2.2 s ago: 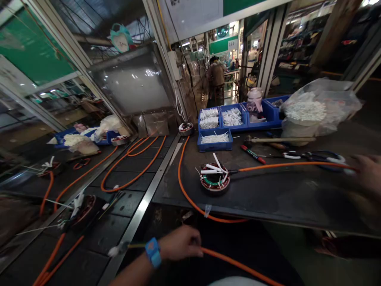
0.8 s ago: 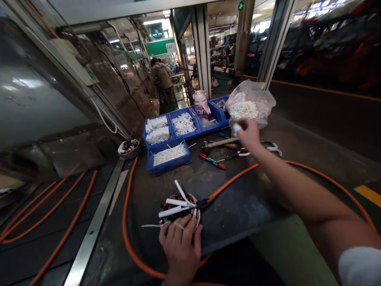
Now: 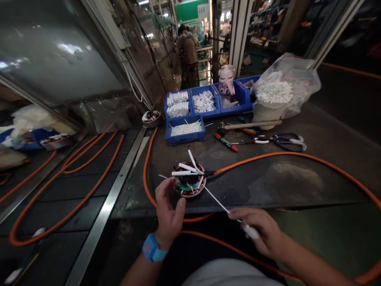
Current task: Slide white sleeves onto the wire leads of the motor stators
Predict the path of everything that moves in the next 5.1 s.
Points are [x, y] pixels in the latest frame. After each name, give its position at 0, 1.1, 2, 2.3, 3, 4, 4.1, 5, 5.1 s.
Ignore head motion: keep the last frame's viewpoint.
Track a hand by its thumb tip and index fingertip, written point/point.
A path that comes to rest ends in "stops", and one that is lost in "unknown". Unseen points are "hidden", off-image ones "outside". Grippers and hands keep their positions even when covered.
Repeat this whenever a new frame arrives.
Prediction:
white zip tie: [217, 200] [197, 182] [169, 185] [166, 184] hidden hidden hidden hidden hidden
left hand: [182, 198]/[171, 180] [187, 184]/[198, 180] [199, 194]/[196, 186] [200, 196]/[195, 182] [179, 198]/[180, 188] [186, 198]/[187, 180] [190, 188]/[190, 183] [173, 194]/[181, 177] [173, 191]/[177, 181]
right hand: [248, 230]/[242, 228] [206, 196]/[209, 188] [207, 191]/[206, 199] [196, 170]/[193, 174] [309, 156]/[306, 154] [197, 197]/[186, 169] [194, 197]/[185, 170] [196, 195]/[186, 170] [196, 192]/[190, 169]

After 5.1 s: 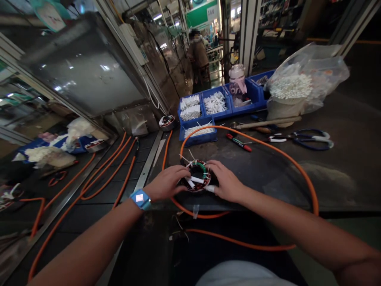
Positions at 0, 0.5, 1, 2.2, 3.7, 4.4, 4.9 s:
motor stator with orange cable: [197, 176] [194, 178] [192, 176] [201, 180] [197, 184] [196, 175] [202, 176]
left hand: [187, 187]/[191, 178] [191, 188]/[196, 187] [186, 181]/[190, 181] [201, 197]/[200, 189] [200, 195]/[203, 186] [190, 170]/[196, 154] [196, 170]/[197, 163]
right hand: [208, 189]/[202, 167] [202, 188]/[199, 179] [207, 188]/[196, 177] [215, 180]/[205, 178] [194, 168]/[194, 168] [200, 178]/[194, 176] [262, 138]/[260, 133]

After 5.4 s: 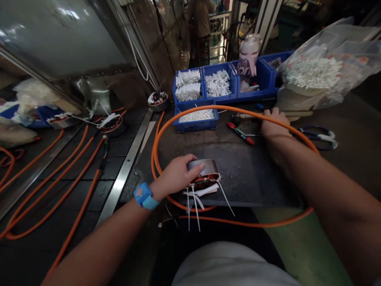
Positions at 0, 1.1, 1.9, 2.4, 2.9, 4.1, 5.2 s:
motor stator with orange cable: [203, 174] [207, 167] [207, 165] [205, 166] [207, 168] [203, 164] [192, 149]
wooden-handled awl: [268, 123] [280, 171] [232, 163] [220, 167] [231, 185] [277, 179] [280, 114]
left hand: [204, 164]/[199, 166] [206, 153]/[201, 160] [207, 151]/[202, 158] [205, 150]/[199, 159] [207, 151]/[201, 159] [203, 140]/[198, 153] [195, 168]/[190, 153]
right hand: [268, 117]/[266, 115] [305, 188]/[283, 166] [236, 166]/[229, 166] [229, 169]/[224, 171] [253, 199]/[231, 187] [295, 198]/[265, 175] [259, 127]/[251, 118]

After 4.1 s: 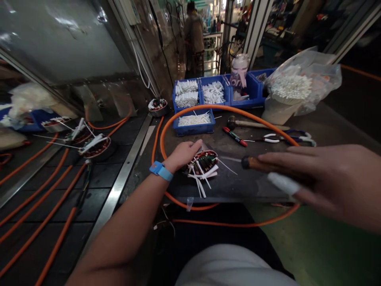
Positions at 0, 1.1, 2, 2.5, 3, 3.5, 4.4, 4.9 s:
motor stator with orange cable: [202, 163] [192, 150] [197, 162] [198, 165] [199, 164] [199, 163] [198, 161] [201, 163]
wooden-handled awl: [265, 167] [268, 120] stops
white sleeve: hidden hidden hidden hidden hidden hidden [223, 106] [225, 183]
left hand: [202, 141]/[198, 153] [195, 167]/[189, 154] [203, 177]/[197, 171] [203, 178]/[201, 165] [194, 178]/[195, 166] [195, 178]/[200, 165] [199, 174]/[202, 166] [202, 170]/[202, 161]
right hand: [279, 180]/[255, 164] [250, 130]/[243, 123] [212, 162]/[209, 165] [212, 161]/[209, 162] [209, 191]/[197, 184] [213, 185]/[202, 171] [229, 105]/[227, 102] [238, 191]/[234, 187]

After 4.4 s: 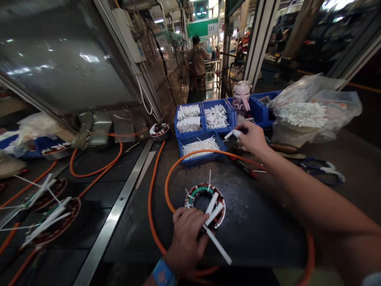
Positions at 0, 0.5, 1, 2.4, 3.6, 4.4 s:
white sleeve: [230, 134] [243, 249] [223, 236] [221, 232] [218, 217] [219, 213]
left hand: [207, 226]/[210, 216] [210, 222]/[209, 208] [210, 234]/[213, 208] [206, 229]/[208, 206] [220, 224]/[213, 209] [222, 224]/[214, 207]
right hand: [236, 133]/[234, 129] [262, 264]/[256, 262] [226, 241]/[217, 234] [235, 245]/[228, 233] [225, 211]/[219, 210] [223, 203]/[215, 208]

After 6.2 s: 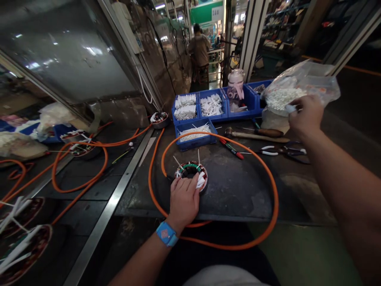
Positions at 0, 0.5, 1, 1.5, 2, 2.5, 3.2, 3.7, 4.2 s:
wooden-handled hammer: [255, 137] [255, 137] [255, 137] [255, 137] [255, 137] [255, 137] [255, 137] [255, 139] [254, 120]
white zip tie: hidden [216, 203] [212, 201] [201, 186] hidden hidden hidden [194, 172] [188, 177]
left hand: [197, 188]/[200, 176] [198, 188]/[199, 175] [198, 188]/[198, 173] [196, 188]/[202, 179] [196, 188]/[201, 179] [197, 188]/[196, 186] [202, 189]/[195, 187] [199, 190]/[197, 176] [201, 196]/[195, 187]
right hand: [290, 110]/[289, 105] [244, 237]/[235, 239] [233, 228]/[226, 227] [205, 193]/[209, 187] [202, 184]/[203, 184] [195, 172]/[199, 172] [190, 176]/[194, 178] [242, 138]/[237, 134] [247, 124]/[245, 116]

